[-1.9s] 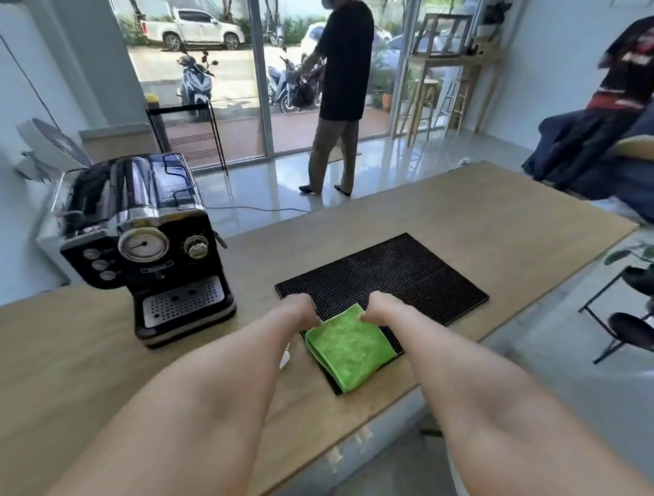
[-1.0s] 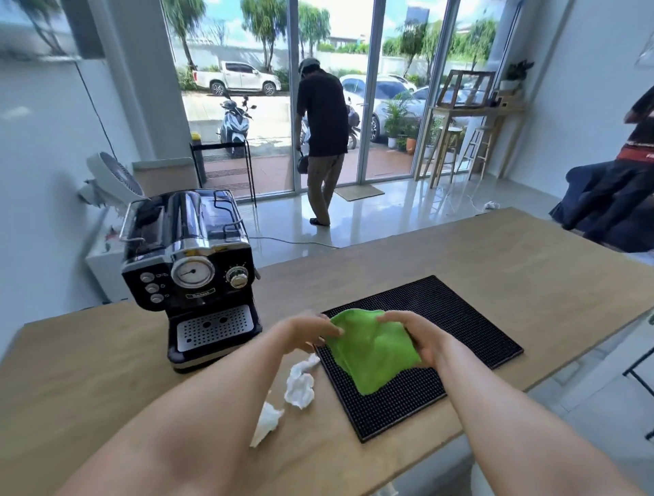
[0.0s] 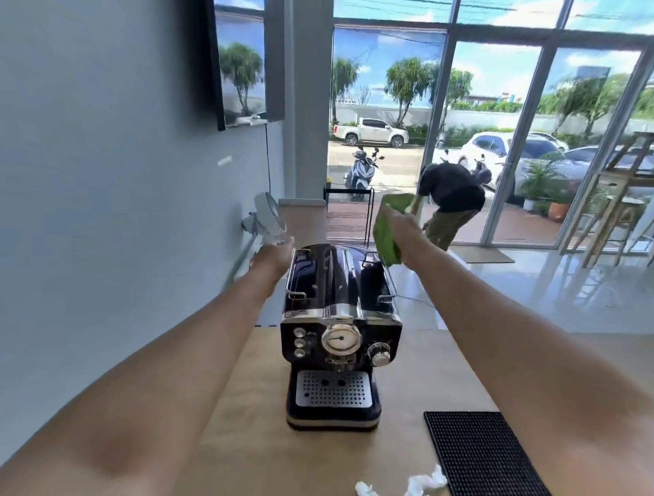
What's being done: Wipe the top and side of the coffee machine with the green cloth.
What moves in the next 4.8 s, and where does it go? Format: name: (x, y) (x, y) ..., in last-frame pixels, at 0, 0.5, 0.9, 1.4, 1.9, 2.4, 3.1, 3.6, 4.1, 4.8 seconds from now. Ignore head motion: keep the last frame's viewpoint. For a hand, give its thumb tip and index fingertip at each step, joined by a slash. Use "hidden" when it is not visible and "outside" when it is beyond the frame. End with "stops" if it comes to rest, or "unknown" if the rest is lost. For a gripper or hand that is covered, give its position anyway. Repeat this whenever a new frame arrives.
green cloth: (388, 229) (324, 241) (317, 259) (319, 281) (349, 251) (318, 263) (331, 243) (299, 282) (309, 286) (361, 307)
left hand: (293, 234)/(288, 242) (293, 257)/(301, 264) (294, 254)/(302, 263) (292, 252)/(293, 263) (290, 253)/(288, 260) (291, 254)/(292, 260) (291, 254)/(292, 260) (289, 251)/(292, 263) (290, 253)/(290, 265) (287, 261)/(289, 265)
right hand: (381, 209)/(375, 223) (315, 245)/(319, 256) (311, 261)/(323, 281) (319, 279)/(334, 299) (346, 223)/(345, 231) (313, 270)/(310, 264) (339, 240)/(314, 232) (309, 290)/(300, 287) (316, 302)/(307, 293) (402, 339)/(365, 305)

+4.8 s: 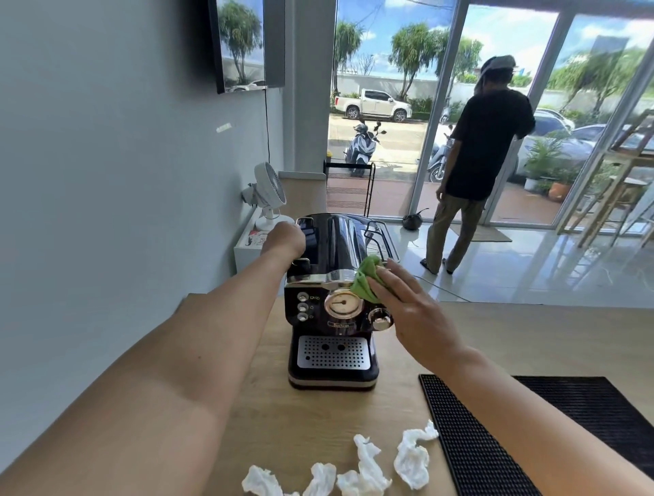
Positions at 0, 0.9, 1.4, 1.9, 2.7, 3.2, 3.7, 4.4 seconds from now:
green cloth: (368, 278) (318, 240) (298, 217) (305, 215) (371, 225) (395, 282) (364, 208) (337, 220)
right hand: (408, 311)/(373, 276) (328, 246)/(317, 238) (303, 213)/(307, 224) (319, 213)/(320, 217) (384, 207)/(371, 220) (392, 305)/(389, 277) (367, 197)/(365, 194) (320, 229)/(341, 216)

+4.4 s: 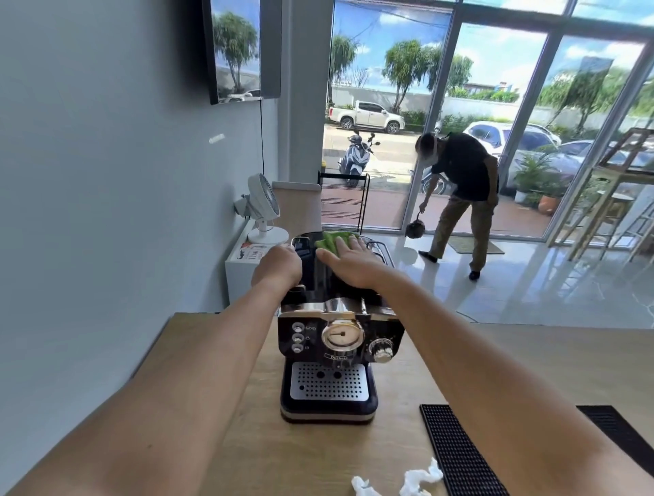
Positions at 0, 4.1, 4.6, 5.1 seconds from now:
green cloth: (335, 241) (309, 305) (330, 304) (369, 307)
right hand: (317, 252)/(340, 236) (338, 324)/(315, 308) (359, 332)/(334, 318) (398, 335)/(369, 321)

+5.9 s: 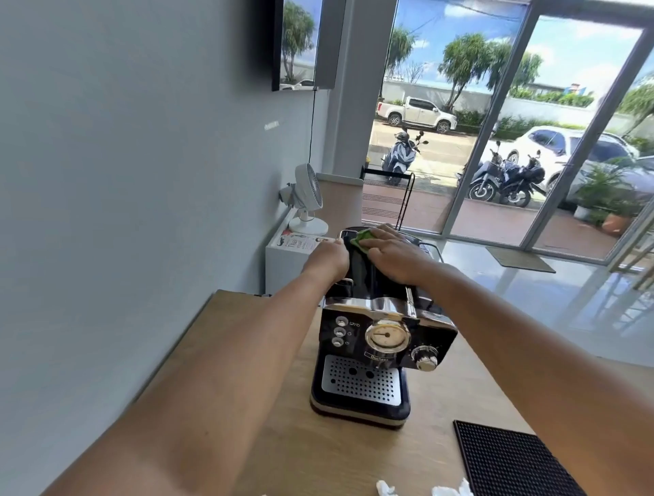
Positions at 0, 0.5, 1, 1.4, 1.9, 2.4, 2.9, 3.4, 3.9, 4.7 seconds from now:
green cloth: (362, 240) (376, 229) (376, 228) (366, 228) (381, 224) (378, 252) (377, 259) (367, 270) (367, 279) (409, 233)
right hand: (369, 249)/(358, 238) (385, 231)/(374, 227) (376, 225)/(377, 237) (372, 225)/(372, 234) (398, 231)/(388, 220) (388, 268)/(372, 249) (379, 279)/(375, 257) (365, 298)/(356, 274) (370, 314)/(357, 276) (421, 226)/(410, 241)

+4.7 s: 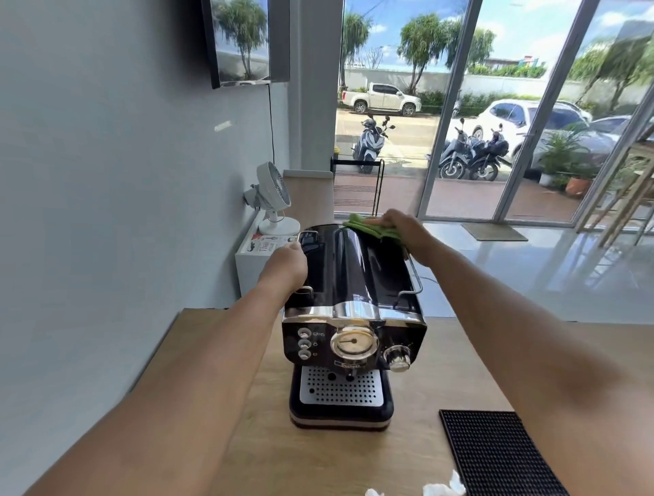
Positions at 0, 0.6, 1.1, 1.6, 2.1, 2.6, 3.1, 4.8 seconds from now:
green cloth: (372, 227) (408, 299) (414, 311) (331, 297) (368, 301) (400, 314) (366, 308) (391, 313)
right hand: (383, 218)/(373, 235) (435, 308)/(402, 296) (416, 337)/(408, 307) (363, 330)/(335, 302) (396, 339)/(371, 305) (437, 345)/(404, 332) (410, 335)/(371, 322) (423, 340)/(391, 331)

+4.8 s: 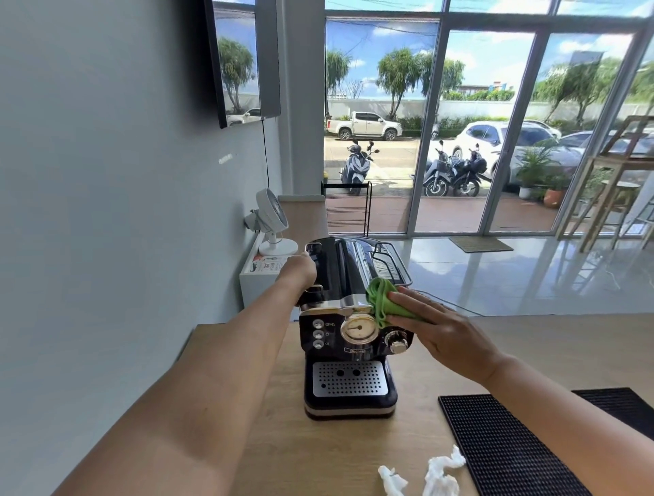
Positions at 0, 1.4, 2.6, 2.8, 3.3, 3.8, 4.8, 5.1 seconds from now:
green cloth: (386, 302) (397, 252) (443, 276) (435, 271) (388, 251) (408, 302) (398, 346) (407, 305)
left hand: (304, 259)/(302, 265) (303, 257)/(313, 260) (374, 243)/(363, 238) (383, 250)/(374, 239) (382, 252)/(375, 233) (416, 266)/(390, 248) stops
right hand: (414, 321)/(388, 316) (392, 245)/(392, 248) (448, 262)/(439, 255) (439, 248)/(428, 244) (384, 246)/(375, 246) (409, 279)/(385, 287) (392, 315)/(382, 326) (401, 269)/(388, 267)

